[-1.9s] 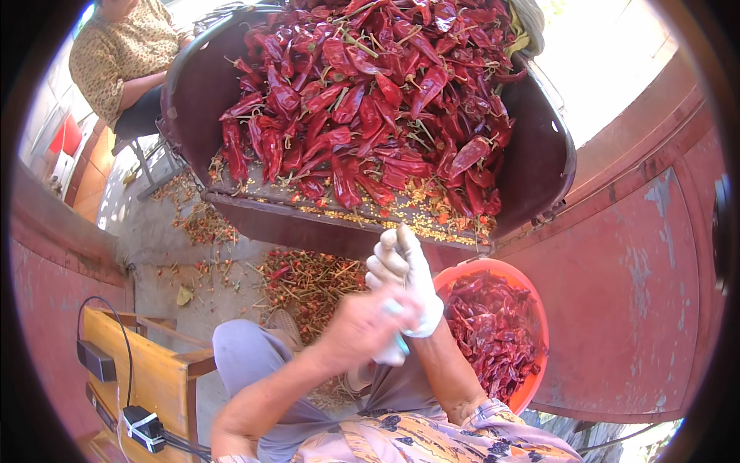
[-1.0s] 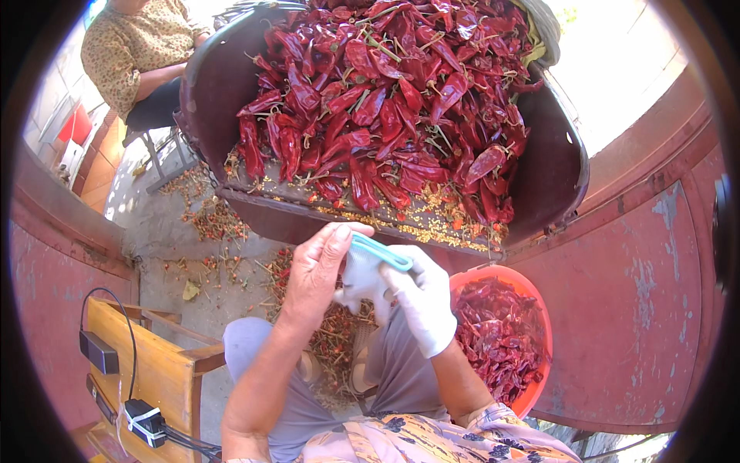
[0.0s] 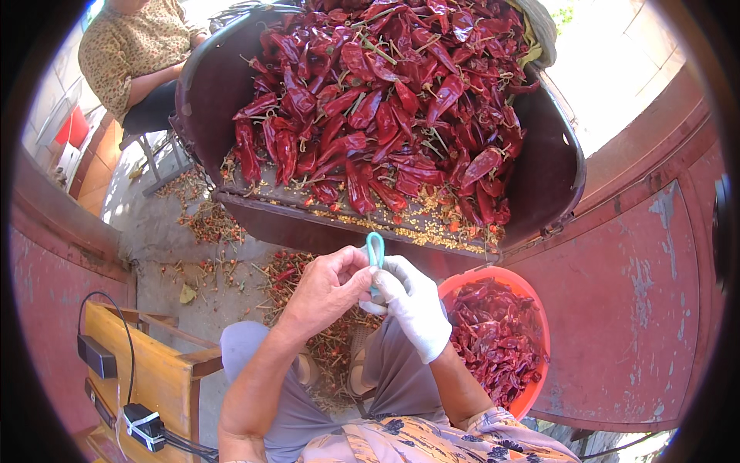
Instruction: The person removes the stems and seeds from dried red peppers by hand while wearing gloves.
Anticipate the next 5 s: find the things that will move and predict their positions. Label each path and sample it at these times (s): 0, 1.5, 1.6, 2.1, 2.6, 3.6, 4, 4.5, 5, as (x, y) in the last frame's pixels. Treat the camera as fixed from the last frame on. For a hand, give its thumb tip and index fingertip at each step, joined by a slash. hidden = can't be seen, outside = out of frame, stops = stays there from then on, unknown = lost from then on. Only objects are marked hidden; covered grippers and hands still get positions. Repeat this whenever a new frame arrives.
left hand: (373, 270)/(373, 274) (376, 266)/(396, 259) (366, 266)/(390, 254) (394, 256)/(421, 249) (405, 285)/(422, 273) (402, 263)/(420, 268) (430, 280)/(450, 264) (389, 253)/(430, 276) (418, 274)/(473, 309)
right hand: (378, 274)/(370, 270) (370, 309)/(371, 293) (375, 310)/(377, 299) (383, 308)/(380, 298) (443, 267)/(442, 254) (359, 338)/(362, 331) (354, 355)/(357, 348) (363, 373)/(348, 370) (375, 331)/(359, 330)

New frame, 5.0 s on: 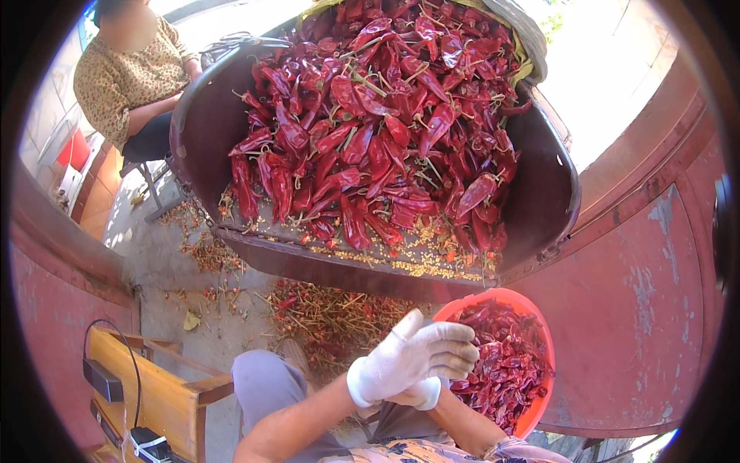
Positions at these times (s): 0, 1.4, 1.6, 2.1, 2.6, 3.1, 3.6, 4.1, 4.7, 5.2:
dried red pepper: (476, 193) (476, 193) (476, 193) (476, 193) (444, 248) (409, 274) (412, 296) (417, 312) (374, 289) (378, 291)
dried red pepper: hidden hidden hidden hidden hidden hidden (435, 243) (435, 243) (435, 243) (430, 229)
left hand: (414, 307)/(471, 338) (390, 259)/(404, 268) (370, 260)/(387, 278) (376, 262)/(386, 268) (415, 287)/(407, 244) (405, 283)/(405, 263) (423, 300)/(424, 300) (418, 311)/(425, 317) (386, 288)/(387, 275) (403, 292)/(396, 270)
right hand: (376, 359)/(361, 357) (469, 311)/(466, 298) (481, 282)/(482, 266) (482, 225)/(489, 223) (460, 240)/(450, 235) (436, 265)/(422, 256) (432, 286)/(429, 278) (448, 284)/(431, 290) (453, 283)/(448, 259) (464, 252)/(464, 241)

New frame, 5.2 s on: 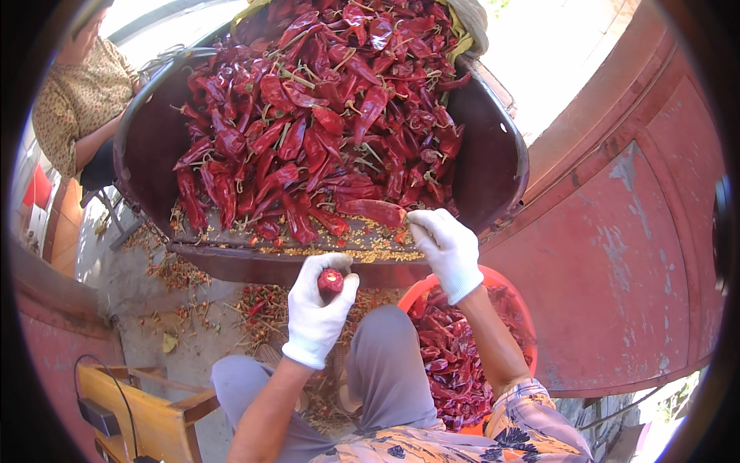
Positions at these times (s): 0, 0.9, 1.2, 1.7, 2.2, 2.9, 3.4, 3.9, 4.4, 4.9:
dried red pepper: (331, 282) (353, 300) (300, 272) (319, 279) (311, 275) (324, 279) (304, 272) (315, 277) (306, 278) (312, 291)
dried red pepper: (375, 213) (371, 295) (312, 269) (328, 274) (320, 268) (333, 274) (314, 265) (324, 271) (316, 273) (326, 284)
dried red pepper: hidden hidden (415, 216) (404, 202) (338, 298) (348, 298) (329, 295) (341, 296) (337, 285) (341, 281)
left hand: (356, 280)/(345, 259) (377, 299)/(382, 300) (329, 269)/(325, 268) (345, 268)/(349, 260) (335, 262)/(341, 252) (347, 272)/(360, 279) (323, 263)/(337, 263) (343, 273)/(344, 273) (340, 274)/(338, 272) (350, 281)/(346, 277)
right hand: (414, 232)/(413, 221) (401, 262)/(386, 267) (390, 287)/(376, 281) (409, 218)/(413, 209) (370, 264)/(367, 248) (373, 255)/(360, 255) (375, 271)/(365, 265) (354, 267)/(353, 268) (369, 262)/(366, 258) (358, 277)/(357, 273)

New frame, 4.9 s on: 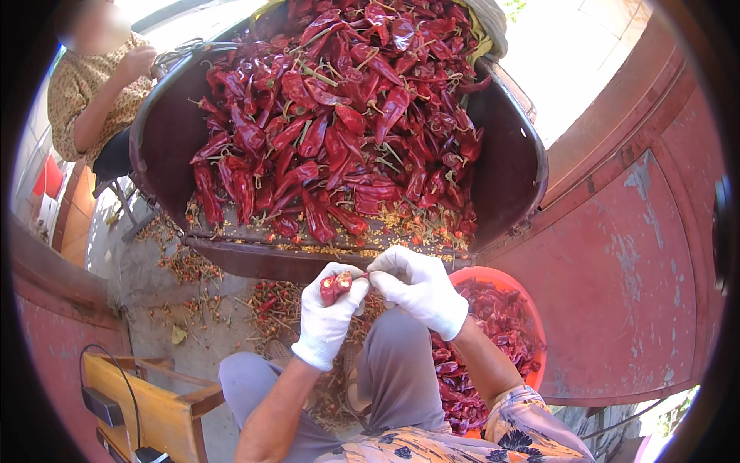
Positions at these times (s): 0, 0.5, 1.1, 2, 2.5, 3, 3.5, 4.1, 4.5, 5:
dried red pepper: (328, 291) (334, 289) (327, 288) (331, 279) (331, 288) (336, 252) (327, 268) (311, 275) (304, 286) (242, 249)
dried red pepper: (343, 284) (348, 284) (339, 282) (339, 278) (342, 281) (347, 246) (340, 262) (322, 271) (314, 282) (248, 241)
dried red pepper: (360, 281) (373, 286) (366, 288) (347, 308) hidden hidden hidden hidden hidden (276, 290)
dried red pepper: (377, 191) (377, 191) (377, 191) (377, 191) (376, 198) (341, 219) (345, 244) (347, 271) (337, 290) (250, 234)
left hand: (367, 282)/(363, 278) (373, 285)/(373, 281) (363, 282)/(364, 278) (365, 280)/(357, 276) (353, 270)/(349, 239) (353, 232)/(342, 212) (364, 252)/(355, 240) (353, 278)/(358, 277) (333, 281)/(355, 293) (280, 232)/(273, 241)
right hand: (376, 278)/(375, 274) (390, 279)/(383, 279) (392, 269)/(392, 279) (392, 197)/(397, 187) (392, 196)/(394, 209) (363, 203)/(362, 232) (359, 238)/(355, 228) (368, 238)/(358, 240) (380, 218)/(364, 221) (301, 323)/(305, 317)

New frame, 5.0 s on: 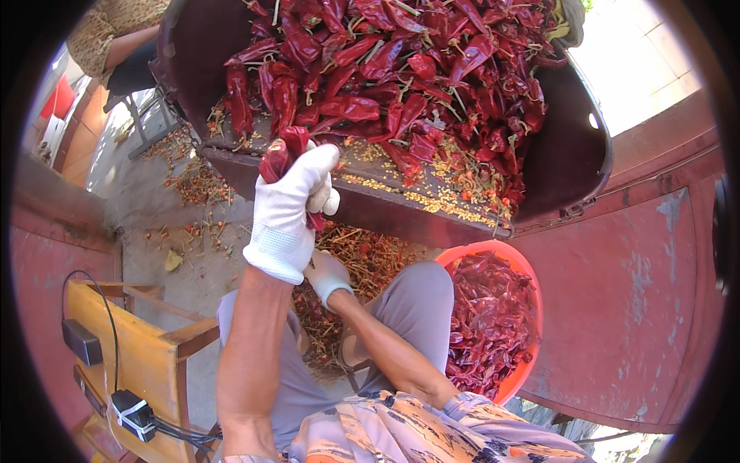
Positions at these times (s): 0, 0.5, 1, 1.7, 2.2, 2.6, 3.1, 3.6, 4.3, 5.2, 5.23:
dried red pepper: (274, 162) (255, 165) (251, 162) (252, 161) (246, 159) (233, 162) (232, 166) (247, 167) (310, 198) (323, 213) (322, 213)
dried red pepper: (284, 153) (262, 156) (259, 154) (259, 153) (254, 150) (241, 153) (239, 157) (256, 157) (326, 192) (353, 204) (352, 204)
dried red pepper: (313, 218) (298, 208) (295, 208) (296, 208) (290, 203) (279, 203) (277, 206) (284, 209) hidden (339, 261) (338, 261)
dried red pepper: (296, 140) (269, 140) (265, 138) (266, 136) (260, 135) (246, 138) (244, 141) (263, 141) (344, 180) (380, 219) (380, 219)
dried red pepper: hidden (318, 285) (319, 293) (310, 311) (312, 310) (319, 268) (315, 261) (311, 254) (419, 190) (457, 208) (457, 207)
dried red pepper: hidden hidden hidden hidden hidden (296, 283) hidden hidden (385, 228) (411, 238) (411, 238)
left hand: (327, 148)/(316, 158) (292, 143)/(296, 149) (288, 144)/(297, 143) (291, 143)/(295, 143) (285, 141)/(288, 141) (271, 138)/(278, 136) (269, 142)/(275, 140) (292, 147)/(295, 143) (361, 206)/(360, 180) (376, 225)/(378, 220) (376, 225)/(379, 221)
right hand: (310, 263)/(314, 257) (320, 295)/(329, 283) (321, 303)/(331, 299) (319, 319)/(324, 311) (321, 314)/(323, 308) (311, 272)/(311, 272) (292, 291)/(288, 277) (296, 264)/(296, 265) (387, 194)/(375, 190) (415, 204)/(395, 205) (415, 205)/(393, 207)

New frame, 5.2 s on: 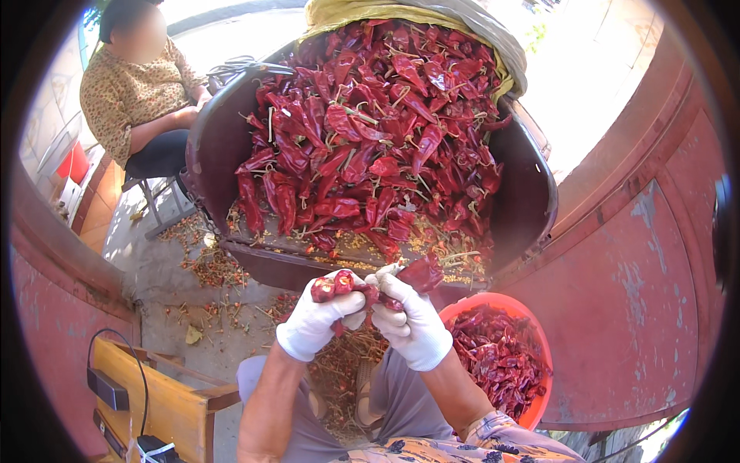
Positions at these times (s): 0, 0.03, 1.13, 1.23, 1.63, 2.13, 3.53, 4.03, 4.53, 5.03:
dried red pepper: (323, 291) (322, 290) (334, 293) (341, 299) (311, 273) (339, 290) (342, 294) (341, 296) (450, 340) hidden
dried red pepper: (343, 282) (343, 282) (344, 287) (352, 295) (324, 264) (354, 282) (356, 286) (356, 289) (457, 337) hidden
dried red pepper: (338, 324) (337, 324) hidden hidden (339, 306) hidden hidden (356, 340) (453, 347) hidden
dried red pepper: (363, 291) (363, 291) (352, 274) (357, 280) (341, 269) (361, 285) (364, 295) (369, 301) (463, 341) hidden
dried red pepper: (421, 274) (420, 273) (376, 266) (378, 266) (351, 290) (369, 306) (369, 321) (366, 325) (460, 349) hidden
dried red pepper: (391, 302) (390, 302) hidden hidden (411, 268) (395, 297) (372, 294) (382, 309) (466, 346) hidden
left hand: (361, 295)/(364, 292) (361, 295)/(364, 292) (377, 285)/(365, 250) (375, 284)/(362, 258) (349, 282)/(342, 250) (382, 299)/(378, 282) (385, 304)/(379, 288) (376, 314)/(376, 301) (459, 362)/(450, 324) (438, 333)/(438, 323)
right hand: (388, 277)/(374, 280) (389, 278)/(373, 281) (357, 291)/(367, 268) (355, 292)/(370, 267) (395, 266)/(377, 264) (376, 282)/(371, 261) (385, 290)/(384, 281) (401, 287)/(392, 290) (513, 246)/(505, 232) (403, 233)/(410, 224)

